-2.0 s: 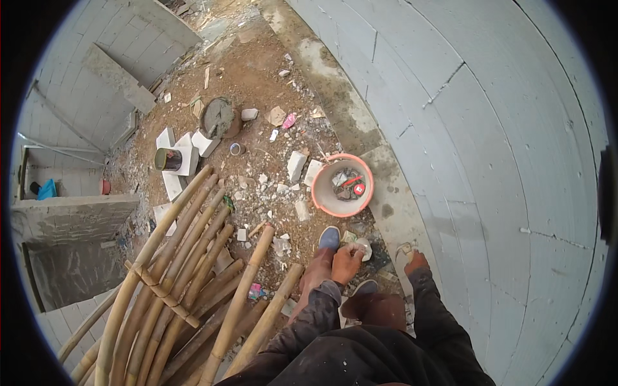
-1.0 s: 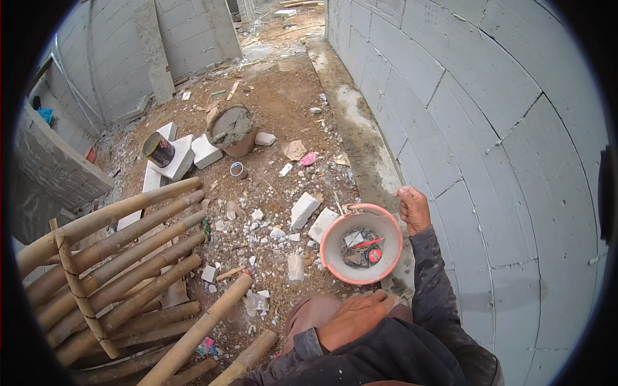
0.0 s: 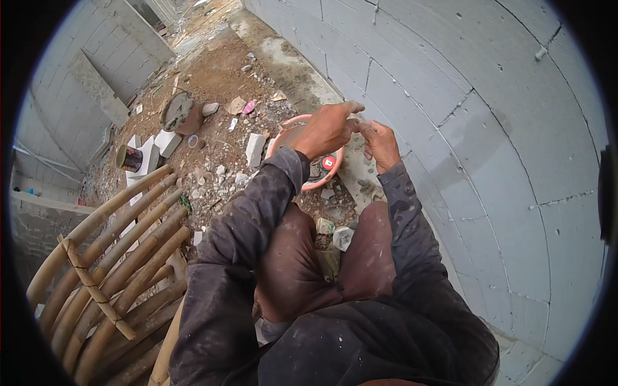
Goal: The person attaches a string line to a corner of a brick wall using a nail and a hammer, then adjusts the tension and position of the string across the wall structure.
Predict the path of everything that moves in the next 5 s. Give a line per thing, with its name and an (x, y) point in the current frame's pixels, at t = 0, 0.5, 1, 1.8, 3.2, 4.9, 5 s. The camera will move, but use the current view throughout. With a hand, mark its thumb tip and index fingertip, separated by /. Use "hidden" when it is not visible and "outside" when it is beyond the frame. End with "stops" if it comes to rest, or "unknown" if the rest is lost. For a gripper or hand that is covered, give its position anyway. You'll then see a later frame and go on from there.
thin white string line: (355, 119) (379, 154) (389, 154) (380, 160) hidden (370, 133) (367, 133)
left hand: (356, 121)/(361, 114) (371, 152)/(370, 149) (383, 152)/(378, 150) (373, 156)/(371, 157) (423, 152)/(419, 154) (373, 151)/(371, 152) (371, 150)/(369, 152)
right hand: (365, 131)/(358, 134) (381, 157)/(377, 161) (392, 156)/(389, 158) (383, 169)/(377, 175) (321, 147)/(321, 144) (459, 297)/(454, 298) (452, 303)/(447, 303)

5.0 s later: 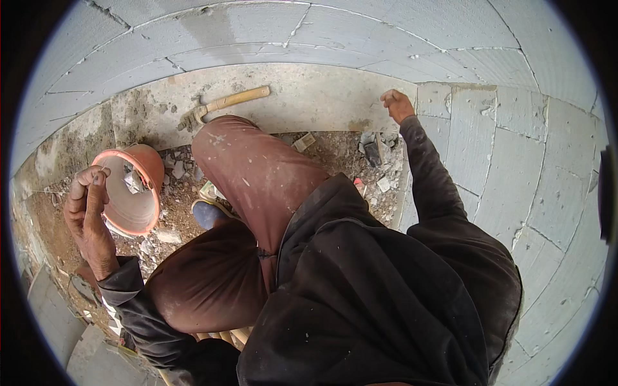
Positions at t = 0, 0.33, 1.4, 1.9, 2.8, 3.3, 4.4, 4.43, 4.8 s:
thin white string line: (77, 180) (59, 187) (53, 184) (52, 189) (53, 182) (55, 182) (81, 203) stops
small metal nail: hidden hidden hidden hidden hidden hidden (109, 139) (111, 139) (127, 144)
small flat piece of wood: (304, 142) (304, 142) (298, 146) (293, 148) (298, 150) (307, 128) hidden hidden hidden
left hand: (98, 176)/(103, 173) (95, 182)/(102, 177) (93, 184)/(99, 181) (94, 185)/(99, 181) (96, 182)/(101, 176) (91, 176)/(96, 170) (105, 163)/(111, 158) (106, 163)/(112, 158) (118, 157)/(126, 151)
right hand: (384, 97)/(380, 100) (307, 145)/(302, 139) (303, 143)/(303, 142) (296, 145)/(292, 141) (300, 151)/(297, 146) (313, 117)/(310, 120) (121, 151)/(123, 151) (122, 150)/(125, 150) (133, 147)/(137, 145)

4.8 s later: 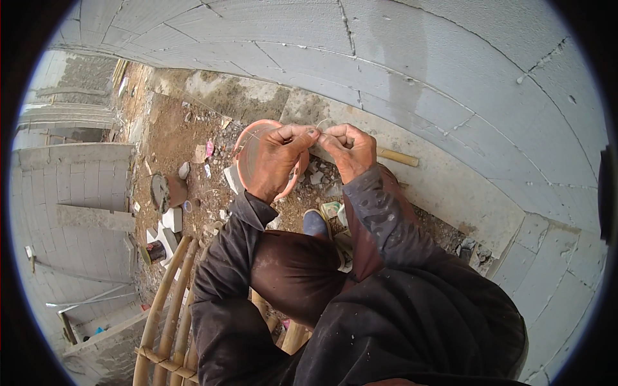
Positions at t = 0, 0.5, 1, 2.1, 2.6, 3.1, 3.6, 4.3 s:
thin white string line: (261, 137) (262, 138) (262, 138) (251, 132) (251, 133) (258, 136) (333, 128) (305, 136)
small metal nail: (320, 132) (328, 143) (324, 126) (336, 128) (343, 97) (331, 132) (360, 130) (343, 154)
left hand: (312, 135)/(318, 136) (325, 137)/(326, 143) (319, 127)/(321, 131) (329, 132)/(334, 135) (325, 134)/(332, 137) (330, 138)/(333, 143) (337, 159)/(329, 157) (331, 153)/(337, 149)
right hand: (324, 137)/(325, 138) (336, 150)/(334, 143) (337, 126)/(330, 120) (342, 128)/(342, 120) (356, 116)/(350, 101) (340, 132)/(339, 125) (360, 134)/(358, 137) (350, 156)/(350, 153)

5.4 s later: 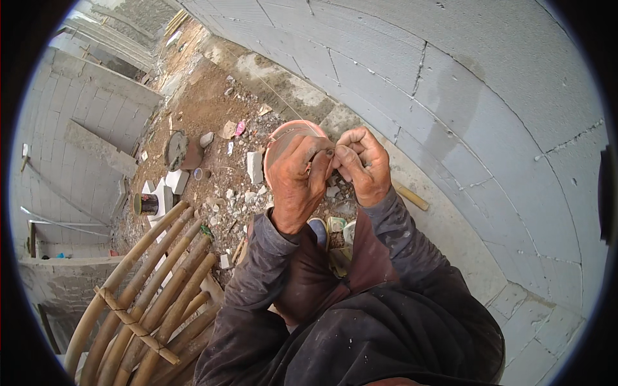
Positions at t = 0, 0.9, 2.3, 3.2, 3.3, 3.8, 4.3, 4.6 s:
thin white string line: (295, 113) (317, 117) (428, 194) (468, 239) (475, 245) (507, 276) (422, 187) (426, 197)
small metal nail: (334, 152) (344, 145) (433, 202) hidden hidden hidden hidden hidden
left hand: (326, 152)/(329, 149) (336, 151)/(336, 144) (418, 186)/(424, 183) (452, 213)/(450, 212) (462, 226)/(460, 224) (489, 277)/(496, 267) (501, 293)/(502, 293) (504, 295)/(503, 293)
right hand: (341, 149)/(342, 144) (348, 143)/(347, 148) (439, 204)/(432, 208) (487, 270)/(487, 269) (488, 274)/(488, 273) (499, 285)/(499, 285) (503, 306)/(500, 302) (503, 304)/(509, 293)

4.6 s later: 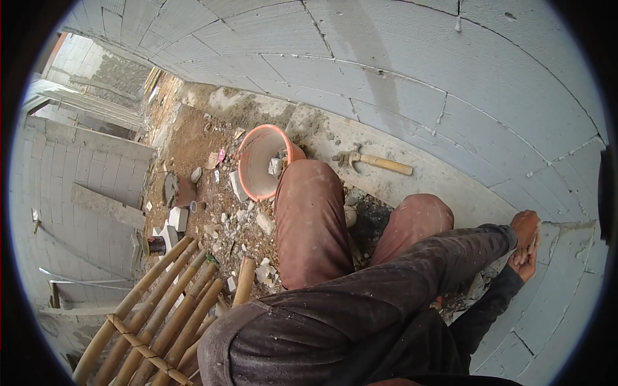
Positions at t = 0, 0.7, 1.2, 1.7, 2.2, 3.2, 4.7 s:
thin white string line: (406, 159) (471, 188) (470, 186) (468, 197) (467, 194) (469, 194) (463, 194)
left hand: (533, 236)/(531, 234) (523, 216)/(522, 213) (522, 222)/(521, 217) (523, 227)/(521, 225) (521, 228)/(520, 224) (524, 226)/(522, 221) (520, 220)/(516, 219)
right hand: (537, 248)/(539, 233) (517, 237)/(532, 225) (510, 237)/(529, 222) (526, 240)/(532, 237) (527, 237)/(526, 230) (513, 237)/(530, 224) (521, 235)/(530, 233)

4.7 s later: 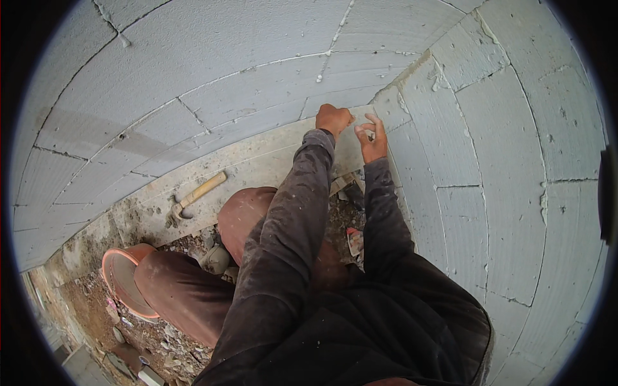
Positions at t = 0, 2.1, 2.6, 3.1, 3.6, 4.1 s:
left hand: (345, 117)/(341, 119) (358, 121)/(355, 120) stops
right hand: (357, 126)/(363, 117) (370, 119)/(371, 116) (386, 119)/(382, 114) (387, 119)/(387, 111) (384, 123)/(382, 115) (381, 124)/(379, 115)

